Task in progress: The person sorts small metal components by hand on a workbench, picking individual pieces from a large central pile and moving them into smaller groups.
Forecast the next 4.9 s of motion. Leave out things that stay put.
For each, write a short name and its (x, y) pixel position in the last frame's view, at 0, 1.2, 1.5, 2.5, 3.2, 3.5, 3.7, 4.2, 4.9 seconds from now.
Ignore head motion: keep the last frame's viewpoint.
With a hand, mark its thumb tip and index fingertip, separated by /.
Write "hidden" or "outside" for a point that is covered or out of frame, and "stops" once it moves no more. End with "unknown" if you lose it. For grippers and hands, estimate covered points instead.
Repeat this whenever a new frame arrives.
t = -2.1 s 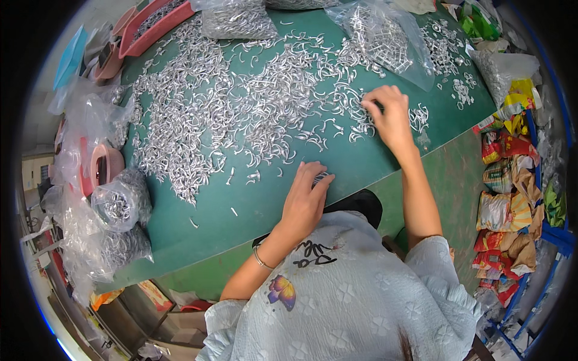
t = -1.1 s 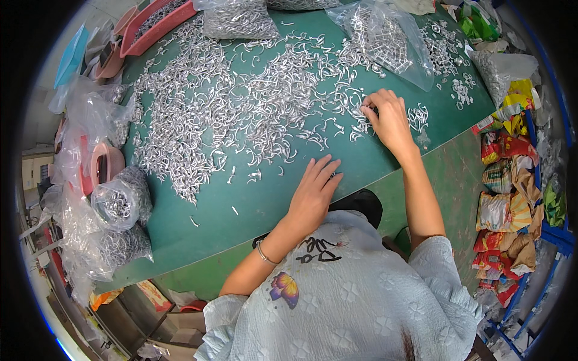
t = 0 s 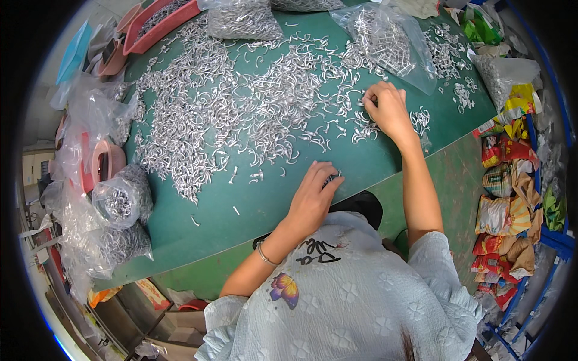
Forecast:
left hand: (331, 191)/(341, 179) (332, 190)/(343, 178) (331, 193)/(343, 179) (404, 299)/(411, 263) (341, 308)/(334, 271) (306, 217)/(313, 193) (324, 198)/(323, 169) (332, 194)/(338, 175) (332, 191)/(338, 176)
right hand: (363, 101)/(369, 101) (397, 113)/(403, 109) (375, 123)/(382, 119) (342, 166)/(346, 164) (368, 108)/(370, 105) (374, 113)/(373, 113) (340, 160)/(339, 157) (371, 119)/(375, 116) (383, 119)/(388, 119)

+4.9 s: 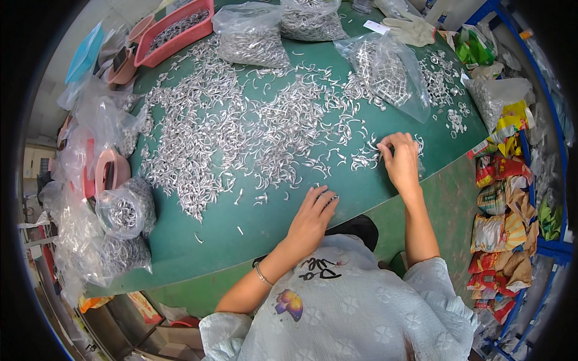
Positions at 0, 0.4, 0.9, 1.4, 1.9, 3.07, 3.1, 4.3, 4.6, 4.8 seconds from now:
right hand: (380, 146)/(383, 146) (342, 199)/(345, 196) (380, 153)/(380, 147) (380, 154)/(377, 150) (405, 145)/(405, 138) (376, 145)/(373, 139) (376, 142)/(373, 136) (351, 140)/(355, 137) (359, 128)/(359, 125) (355, 132)/(350, 124)

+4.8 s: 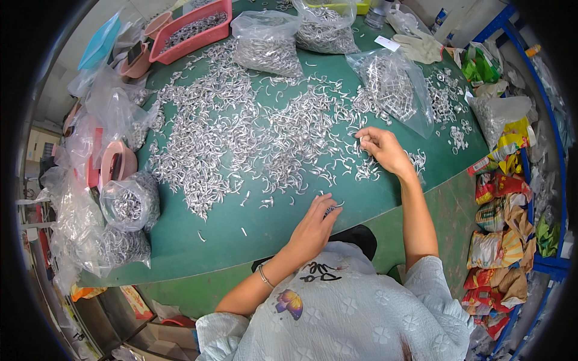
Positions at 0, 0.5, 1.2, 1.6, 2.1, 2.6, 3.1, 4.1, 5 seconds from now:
right hand: (361, 144)/(357, 136) (352, 191)/(346, 182) (358, 140)/(360, 137) (374, 149)/(378, 148) (353, 143)/(355, 139) (356, 143)/(360, 140) (363, 146)/(365, 145) (342, 174)/(345, 168) (334, 177)/(334, 171)

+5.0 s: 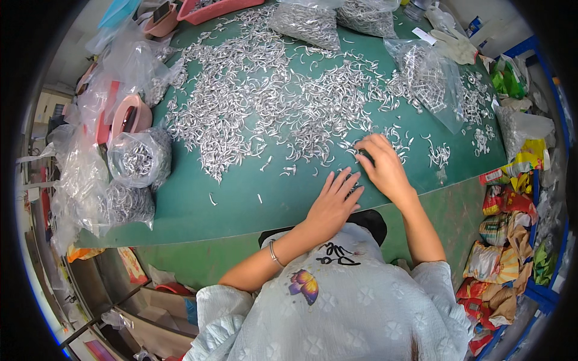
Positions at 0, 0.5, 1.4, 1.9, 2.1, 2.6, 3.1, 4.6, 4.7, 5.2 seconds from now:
left hand: (353, 206)/(360, 187) (339, 207)/(345, 194) (317, 208)/(320, 195) (308, 211)/(312, 197) (310, 211)/(313, 198) (308, 212)/(311, 199) (305, 213)/(312, 195) (307, 211)/(315, 197) (308, 210)/(314, 197) (304, 211)/(317, 192)
right hand: (359, 155)/(361, 149) (360, 163)/(361, 157) (324, 169)/(316, 155) (309, 158)/(303, 143) (349, 141)/(343, 132) (310, 150)/(311, 145) (300, 175)/(297, 166) (331, 144)/(333, 141) (342, 140)/(345, 137) (324, 147)/(324, 141)

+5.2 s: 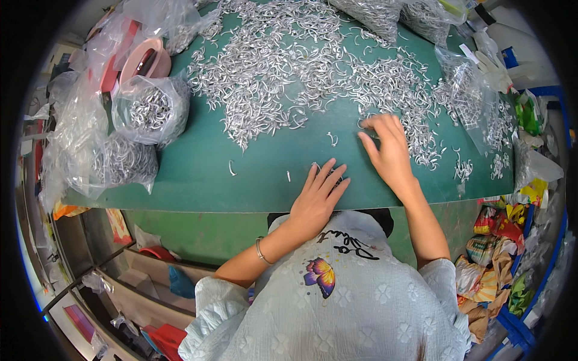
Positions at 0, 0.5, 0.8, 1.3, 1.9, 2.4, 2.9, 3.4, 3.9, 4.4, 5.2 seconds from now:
left hand: (327, 195)/(347, 178) (322, 196)/(339, 184) (324, 191)/(335, 181) (317, 194)/(333, 181) (320, 194)/(336, 181) (321, 195)/(338, 180) (320, 193)/(337, 180) (320, 192)/(336, 182) (321, 194)/(337, 181) (320, 192)/(336, 180) (323, 188)/(329, 168)
right hand: (364, 134)/(367, 129) (455, 137)/(459, 138) (486, 165)/(488, 167) (401, 137)/(416, 104) (368, 146)/(363, 138) (378, 130)/(382, 118) (381, 135)/(382, 126) (490, 112)/(493, 104) (375, 125)/(387, 102) (415, 118)/(414, 113) (398, 130)/(401, 128)

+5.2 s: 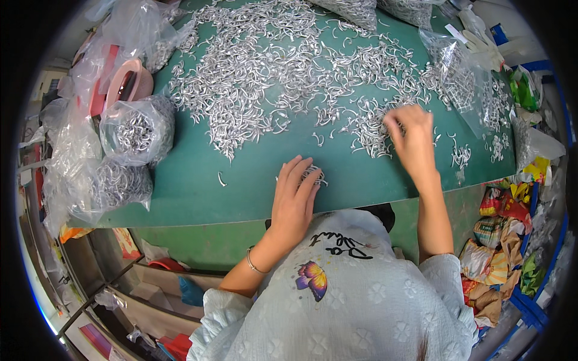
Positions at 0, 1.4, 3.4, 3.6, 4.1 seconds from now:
curved silver metal piece: (221, 180) (221, 180) hidden hidden (233, 181)
small bunch of silver metal pieces: (310, 176) hidden (301, 179) (295, 176) (279, 174)
left hand: (315, 189)/(318, 169) (331, 188)/(335, 176) (245, 156)/(246, 150) (224, 159)/(223, 151) (238, 183)/(234, 171)
right hand: (387, 121)/(389, 119) (355, 131)/(360, 128) (319, 192)/(320, 168) (306, 187)/(308, 167) (282, 195)/(279, 163)

